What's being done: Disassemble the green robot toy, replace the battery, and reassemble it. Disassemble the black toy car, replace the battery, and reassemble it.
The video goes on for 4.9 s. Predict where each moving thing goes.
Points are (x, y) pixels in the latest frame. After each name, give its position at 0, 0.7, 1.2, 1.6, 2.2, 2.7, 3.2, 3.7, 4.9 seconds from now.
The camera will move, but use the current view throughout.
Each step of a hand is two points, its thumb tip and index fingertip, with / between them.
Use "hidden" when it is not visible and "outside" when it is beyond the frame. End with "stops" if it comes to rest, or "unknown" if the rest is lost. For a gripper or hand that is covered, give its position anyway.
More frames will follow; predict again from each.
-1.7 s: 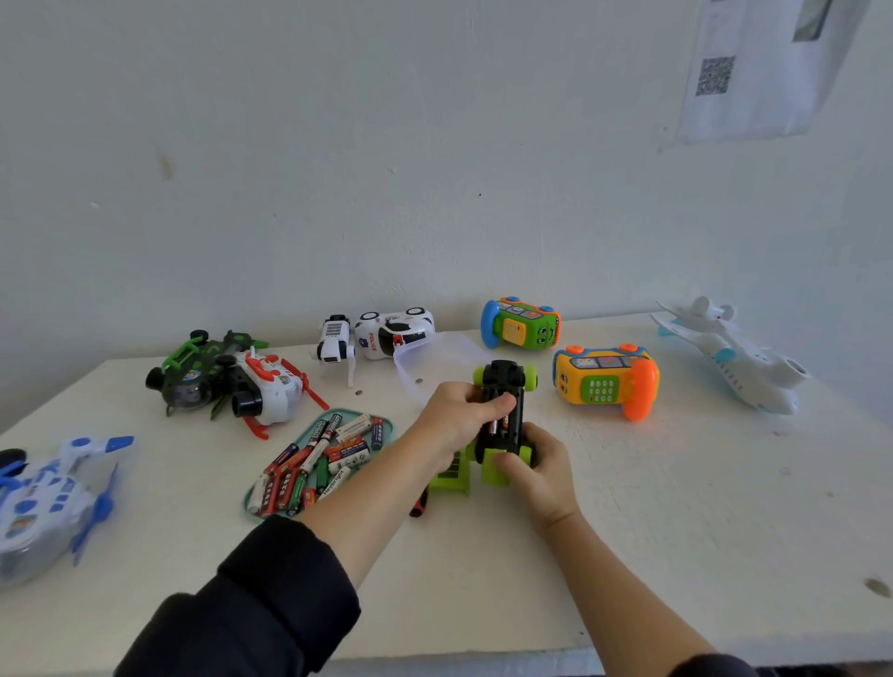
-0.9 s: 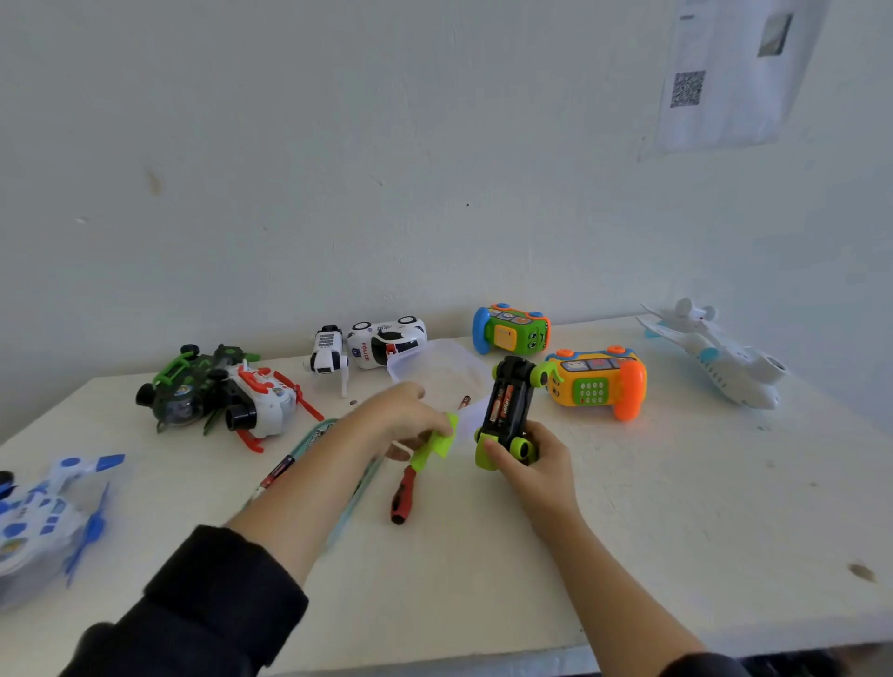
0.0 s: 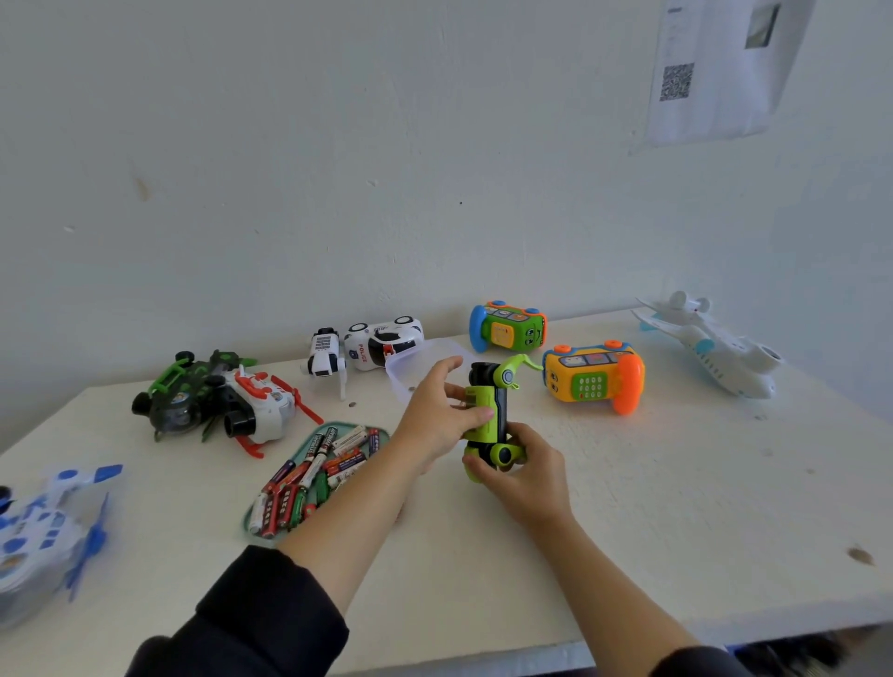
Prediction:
green robot dog toy: (494, 416) (486, 415) (430, 315) (296, 295) (177, 316) (251, 344) (221, 357) (268, 355) (274, 360)
white and red toy helicopter: (260, 408) (260, 408) (260, 408) (260, 408) (232, 416) (196, 449) stops
black and white toy police car: (384, 342) (384, 342) (384, 342) (384, 342) (384, 342) (384, 342) (413, 324) (412, 327) (423, 321)
left hand: (493, 409)/(464, 357) (483, 392)/(495, 403) (416, 292)/(440, 305) (298, 278)/(302, 287) (197, 302)/(198, 314) (276, 330)/(271, 337) (242, 344)/(241, 354) (283, 343)/(280, 355) (409, 317)/(387, 301)
right hand: (467, 456)/(482, 438) (479, 455)/(509, 425) (536, 371)/(527, 385) (445, 320)/(440, 322) (215, 435)/(244, 392) (313, 336)/(305, 331) (396, 329)/(398, 308) (418, 326)/(425, 314) (547, 376)/(554, 368)

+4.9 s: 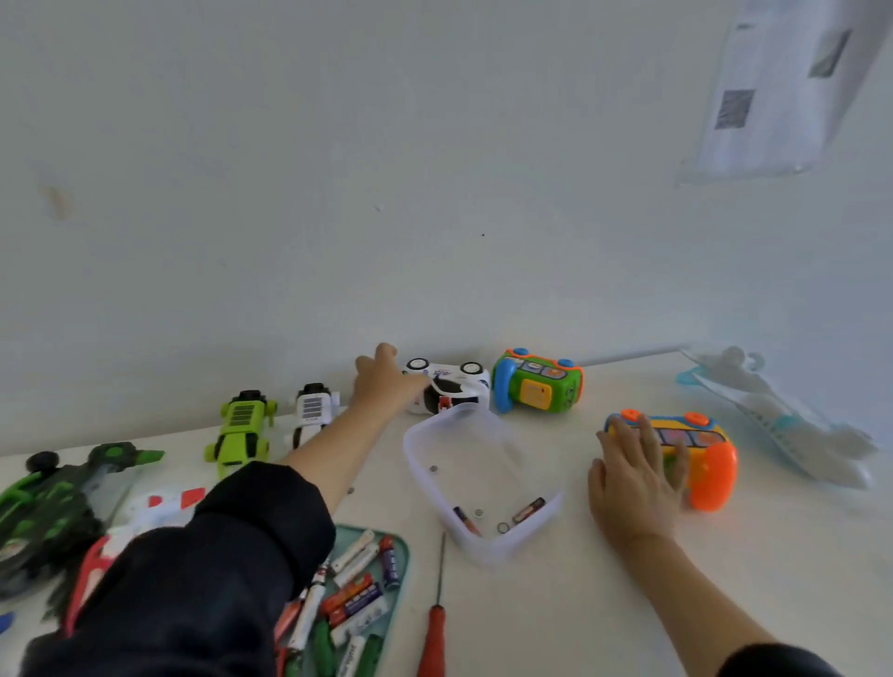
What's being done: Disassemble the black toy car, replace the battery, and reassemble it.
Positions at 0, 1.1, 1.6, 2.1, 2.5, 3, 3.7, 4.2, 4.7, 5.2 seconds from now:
black and white toy police car: (446, 387) (491, 405) (595, 544) (563, 523) (562, 528) (575, 536) (564, 526) stops
red-handled screwdriver: (437, 614) (437, 614) (437, 614) (437, 614) (437, 614) (432, 655) (543, 509) (565, 554) (557, 420) (535, 402)
black car battery cover: hidden hidden (607, 568) (568, 555) (567, 559) (577, 567) (564, 559) stops
left hand: (424, 377)/(393, 353) (516, 466)/(483, 392) (617, 615)/(569, 527) (575, 604)/(544, 517) (578, 601)/(535, 516) (457, 597)/(431, 576) (545, 479)/(513, 462) (569, 544)/(562, 526) (560, 404)/(540, 379) (527, 413)/(536, 395)
right hand: (606, 461)/(605, 443) (565, 466)/(562, 429) (611, 634)/(598, 515) (577, 600)/(577, 534) (579, 603)/(595, 550) (572, 589)/(601, 480) (565, 589)/(570, 486) (564, 588)/(571, 481) (566, 586)/(571, 485) (569, 588)/(562, 501)

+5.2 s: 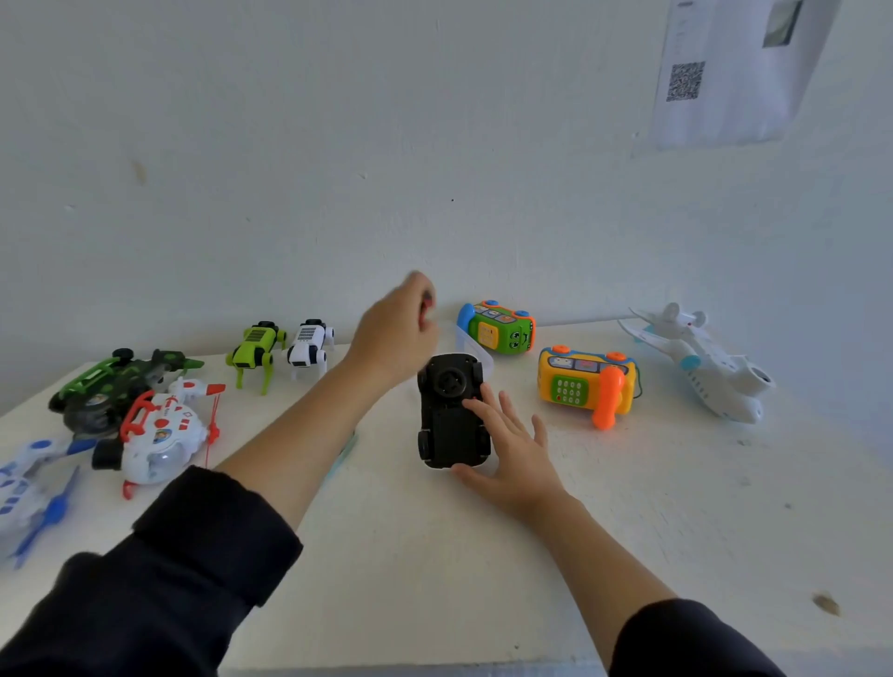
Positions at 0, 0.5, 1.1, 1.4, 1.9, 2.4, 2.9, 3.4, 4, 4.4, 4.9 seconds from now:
red-handled screwdriver: (426, 307) (373, 372) (369, 369) (367, 367) (362, 364) (369, 383) (407, 353) (325, 436) (350, 340) (405, 363) (404, 370)
black car battery cover: (453, 436) (400, 397) (375, 475) stops
clear plastic container: (467, 346) (467, 346) (467, 346) (467, 346) (467, 346) (467, 346) (467, 346) (467, 346) (467, 346) (414, 344) (327, 393)
white AA battery: hidden (439, 440) (439, 440) (439, 440) (439, 440) (439, 440) (439, 440) (438, 443) (399, 348) hidden hidden
left hand: (418, 315)/(428, 303) (397, 379)/(389, 376) (326, 460)/(343, 463) (312, 447)/(328, 450) (375, 328)/(371, 347) (391, 357)/(385, 371) (411, 302)/(399, 320) (424, 403)/(430, 399) (381, 326)/(374, 334) (409, 375)/(406, 366) (320, 376)/(325, 375)
right hand: (454, 460)/(461, 398) (453, 461)/(468, 393) (446, 462)/(465, 396) (442, 462)/(463, 397) stops

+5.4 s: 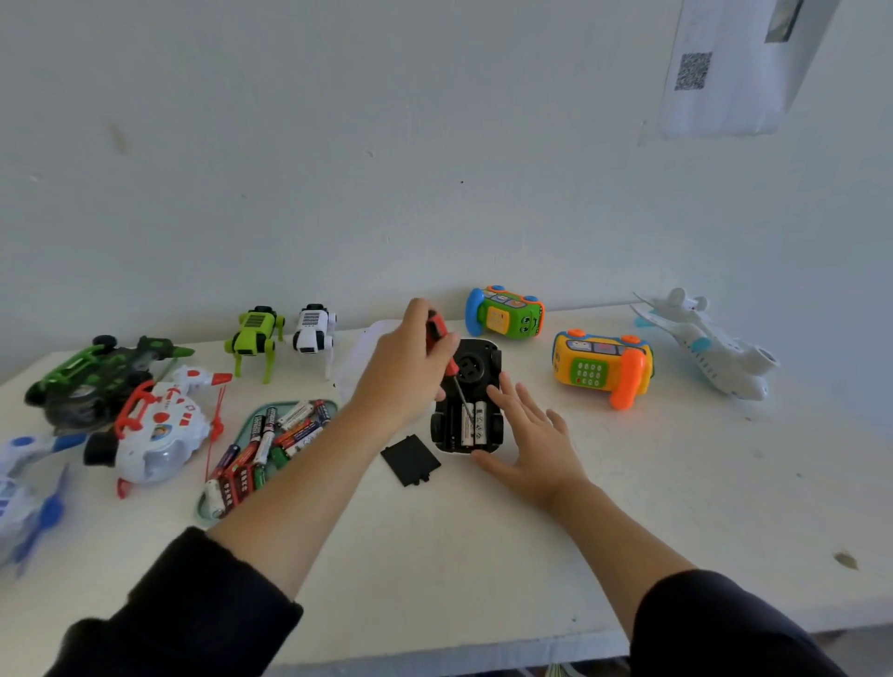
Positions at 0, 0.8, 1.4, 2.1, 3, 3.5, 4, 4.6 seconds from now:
red-handled screwdriver: (449, 363) (424, 423) (447, 478) (465, 421) (391, 320) (433, 375) (460, 354) (441, 321)
left hand: (450, 328)/(440, 328) (443, 421)/(434, 412) (413, 511)/(428, 484) (459, 429)/(451, 439) (388, 322)/(358, 273) (431, 336)/(421, 355) (471, 330)/(460, 342) (442, 284)/(443, 267)

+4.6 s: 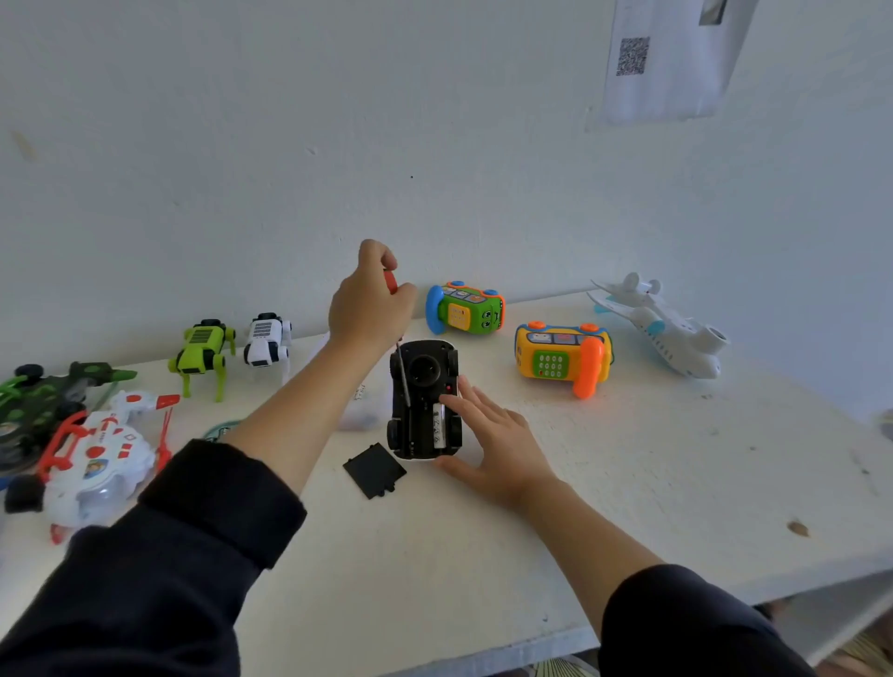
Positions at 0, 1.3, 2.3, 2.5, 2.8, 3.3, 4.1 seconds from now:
red-handled screwdriver: (396, 324) (320, 429) (318, 473) stops
white AA battery: hidden hidden hidden hidden hidden (244, 473) (446, 559)
left hand: (392, 287)/(393, 268) (339, 362)/(336, 343) (250, 501)/(238, 494) (255, 500)/(236, 513) (251, 495)/(231, 516) (251, 474)/(245, 475) (461, 556)/(440, 540)

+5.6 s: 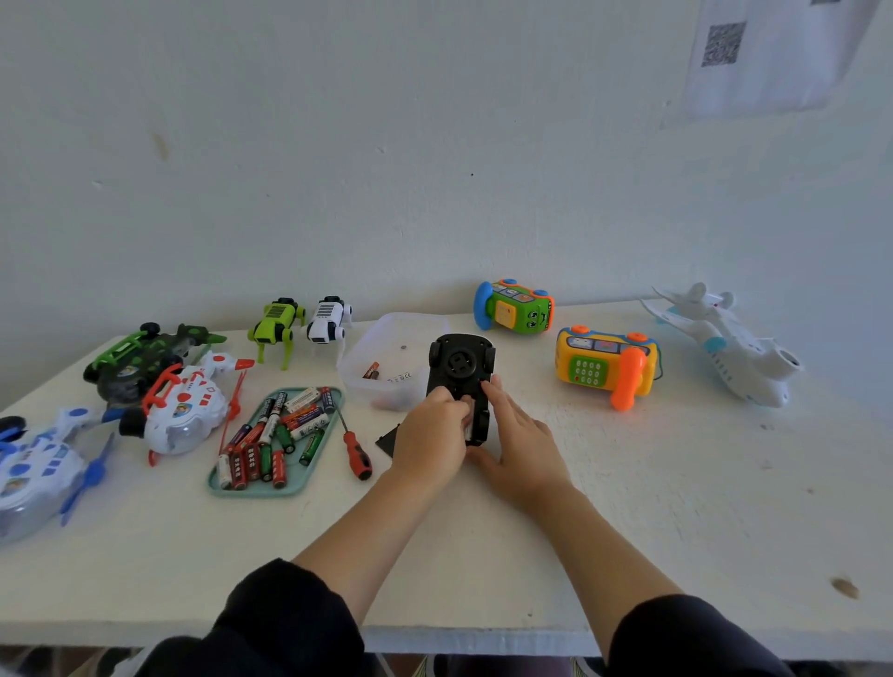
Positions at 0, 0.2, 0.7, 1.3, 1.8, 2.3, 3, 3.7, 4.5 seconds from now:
white AA battery: hidden hidden hidden (306, 392) (446, 415) (456, 427) (458, 413) stops
left hand: (464, 401)/(464, 406) (466, 403)/(465, 402) (310, 416)/(311, 412) (301, 392)/(298, 384) (443, 416)/(445, 407) (460, 442)/(459, 437) (468, 432)/(451, 394) (386, 377)/(388, 372) (300, 406)/(291, 406)

